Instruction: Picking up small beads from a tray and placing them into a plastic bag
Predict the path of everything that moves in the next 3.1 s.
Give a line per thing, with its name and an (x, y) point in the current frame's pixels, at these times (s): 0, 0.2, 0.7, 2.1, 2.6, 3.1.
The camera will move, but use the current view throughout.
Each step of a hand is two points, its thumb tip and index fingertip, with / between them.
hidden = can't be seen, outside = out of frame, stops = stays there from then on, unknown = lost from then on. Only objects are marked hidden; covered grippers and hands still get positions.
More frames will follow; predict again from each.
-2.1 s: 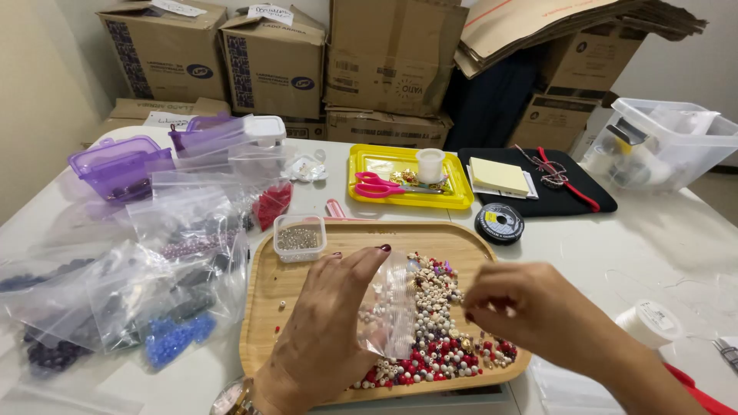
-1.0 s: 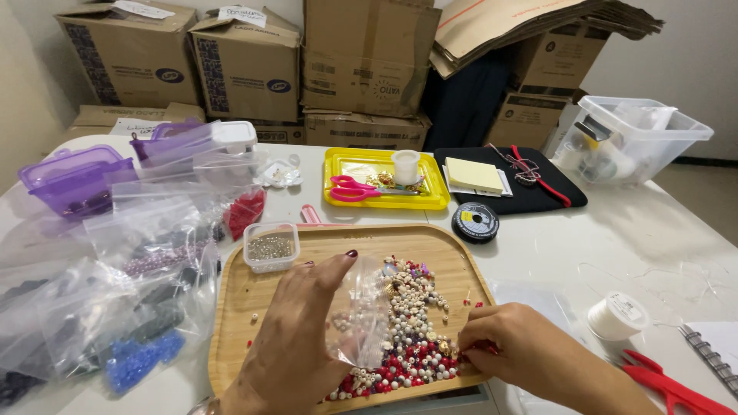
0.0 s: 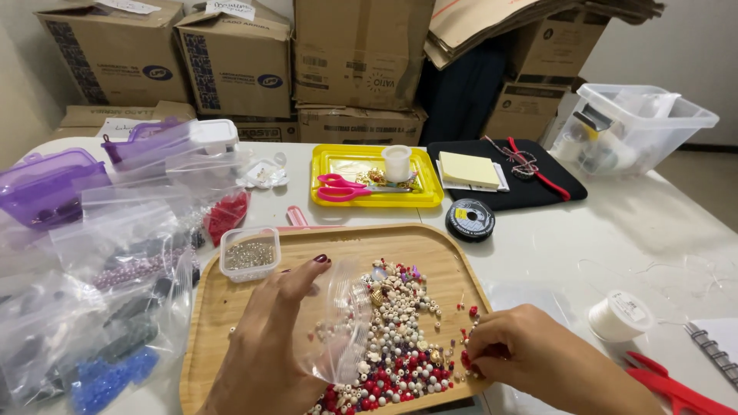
clear zip bag with pale beads: (334, 325) (334, 326) (337, 329) (253, 274) (115, 248) (77, 345)
left hand: (343, 350)/(322, 261) (343, 354)/(322, 261) (347, 342)/(323, 264) (293, 289)/(213, 204) (170, 271)/(41, 172) outside/(25, 314)
right hand: (474, 366)/(472, 371) (475, 365)/(481, 370) (373, 329)/(361, 318) (433, 310)/(427, 312) (442, 302)/(433, 306) (423, 258)/(415, 267)

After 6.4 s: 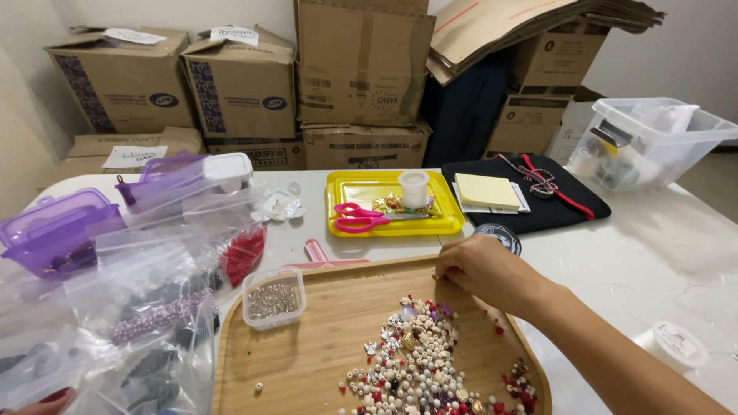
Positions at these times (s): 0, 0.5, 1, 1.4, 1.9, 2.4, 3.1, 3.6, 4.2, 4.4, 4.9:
clear zip bag with pale beads: hidden hidden (116, 390) (195, 340) (213, 341) (255, 343) (237, 358) (271, 387) (326, 374) (318, 373) (320, 388)
right hand: (447, 272)/(437, 276) (529, 296)/(519, 290) (556, 367)/(548, 368) (535, 365)/(527, 369) (506, 390)/(499, 389) (493, 393)/(491, 401) (268, 315)/(259, 319) (325, 355)/(316, 363) (455, 356)/(432, 344) (478, 374)/(443, 344) (444, 370)/(431, 296)

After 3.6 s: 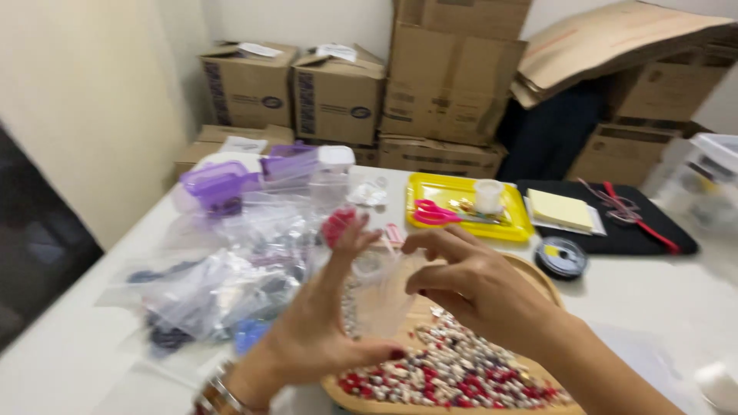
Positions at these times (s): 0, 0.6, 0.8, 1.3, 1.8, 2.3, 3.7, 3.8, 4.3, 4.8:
clear zip bag with pale beads: (378, 300) (412, 308) (404, 308) (407, 316) (377, 294) (379, 297) (400, 312) (408, 318) stops
left hand: (400, 351)/(377, 226) (420, 352)/(401, 227) (413, 356)/(392, 239) (435, 370)/(389, 241) (410, 338)/(356, 224) (413, 341)/(365, 229) (414, 364)/(381, 247) (418, 366)/(388, 253) stops
right hand: (418, 288)/(408, 295) (516, 332)/(496, 316) (533, 361)/(504, 324) (505, 338)/(502, 274) (521, 271)/(509, 231) (520, 265)/(503, 224) (524, 341)/(517, 347) (509, 324)/(505, 325) (530, 324)/(527, 328) (520, 351)/(507, 350)

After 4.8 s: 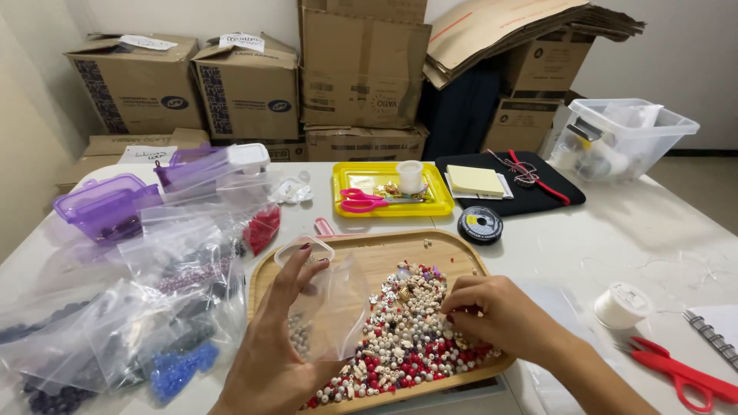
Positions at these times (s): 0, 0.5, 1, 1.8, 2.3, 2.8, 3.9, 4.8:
clear zip bag with pale beads: (330, 311) (333, 312) (327, 311) (329, 317) (341, 319) (330, 316) (338, 315) (349, 316)
left hand: (351, 356)/(307, 245) (345, 353)/(309, 244) (337, 360)/(304, 245) (345, 355)/(303, 253) (339, 360)/(316, 254) (342, 355)/(312, 248) (345, 358)/(315, 250) (372, 370)/(336, 229)
right hand: (449, 317)/(438, 318) (379, 296)/(376, 294) (454, 326)/(452, 331) (449, 342)/(449, 344) (440, 308)/(434, 305) (363, 293)/(356, 288) (461, 317)/(448, 310) (405, 302)/(390, 249)

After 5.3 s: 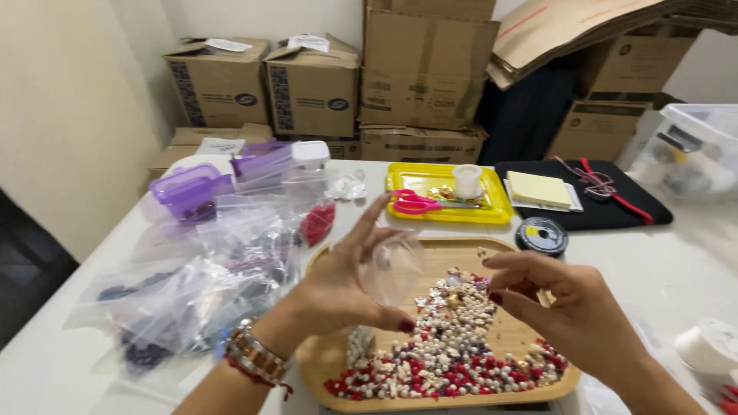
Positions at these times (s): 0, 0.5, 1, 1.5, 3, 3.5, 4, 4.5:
clear zip bag with pale beads: (387, 277) (415, 277) (422, 296) (427, 304) stops
left hand: (409, 324)/(386, 188) (427, 302)/(410, 204) (414, 314)/(423, 234) (421, 314)/(419, 239) (417, 315)/(422, 242) (425, 319)/(422, 242) (416, 317)/(423, 241) (422, 316)/(423, 242)
right hand: (498, 300)/(486, 266) (487, 338)/(483, 338) (466, 283)/(463, 276) (509, 328)/(503, 329) (501, 329)/(496, 333) (483, 344)/(486, 352) (458, 287)/(454, 283) (482, 332)/(477, 333)

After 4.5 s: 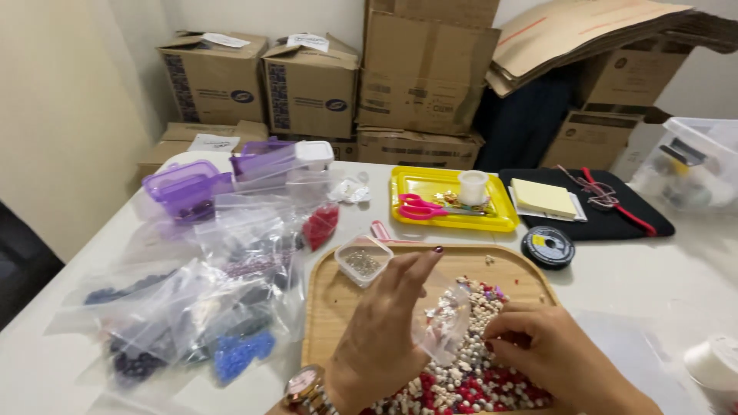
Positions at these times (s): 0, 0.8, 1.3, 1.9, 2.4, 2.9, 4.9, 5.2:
left hand: (433, 327)/(438, 250) (425, 329)/(438, 250) (421, 323)/(440, 253) (422, 327)/(441, 252) (410, 332)/(442, 253) (412, 329)/(442, 251) (411, 325)/(439, 249) (441, 334)/(439, 255)
right hand: (490, 344)/(484, 345) (490, 334)/(489, 335) (496, 315)/(492, 310) (489, 364)/(483, 369) (492, 366)/(483, 375) (496, 318)/(487, 325) unknown

